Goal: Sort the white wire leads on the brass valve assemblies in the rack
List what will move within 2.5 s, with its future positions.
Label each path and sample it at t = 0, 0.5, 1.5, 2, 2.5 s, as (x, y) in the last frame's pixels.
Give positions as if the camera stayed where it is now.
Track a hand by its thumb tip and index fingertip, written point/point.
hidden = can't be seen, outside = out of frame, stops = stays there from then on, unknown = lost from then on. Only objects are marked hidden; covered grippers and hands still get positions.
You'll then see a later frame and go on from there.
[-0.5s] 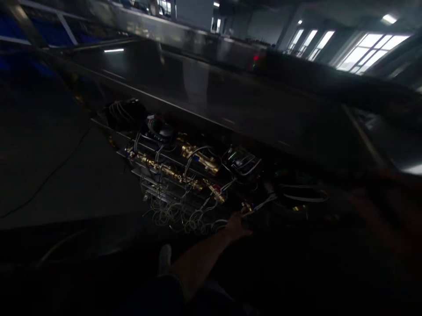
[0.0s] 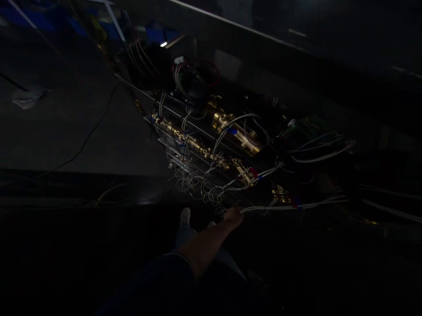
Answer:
bundle of white wire leads: (247, 210) (251, 200) (220, 200) (206, 187) (187, 168)
left hand: (242, 213)/(241, 212) (237, 197)/(225, 179) (209, 169)/(209, 173) (191, 157)/(179, 143) (176, 143)/(172, 137)

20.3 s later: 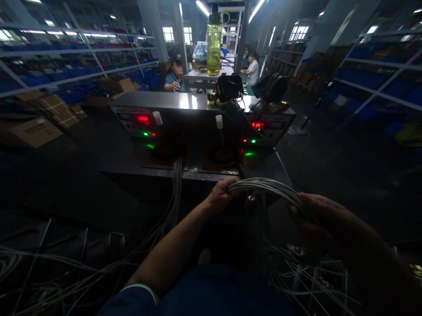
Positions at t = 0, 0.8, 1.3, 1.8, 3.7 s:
bundle of white wire leads: (267, 186) (258, 213) (268, 176) (259, 146) hidden
left hand: (246, 189)/(242, 192) (248, 214)/(239, 215) (232, 161)/(231, 152) (220, 129)/(219, 135) (195, 165)/(193, 158)
right hand: (300, 196)/(293, 212) (266, 232)/(261, 231) (275, 184)/(280, 193) (262, 148)/(269, 159) unknown

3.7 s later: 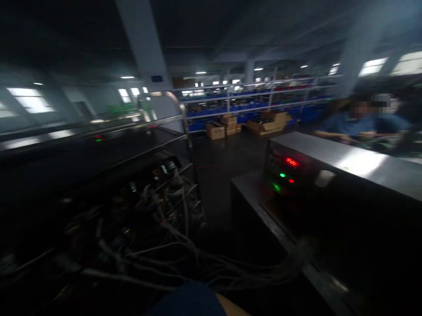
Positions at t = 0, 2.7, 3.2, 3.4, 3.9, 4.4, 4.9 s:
green circuit board: hidden (175, 192) (170, 169) stops
left hand: (356, 303)/(356, 280) (177, 194)/(174, 192) (173, 172)/(163, 167) (173, 169)/(163, 162) stops

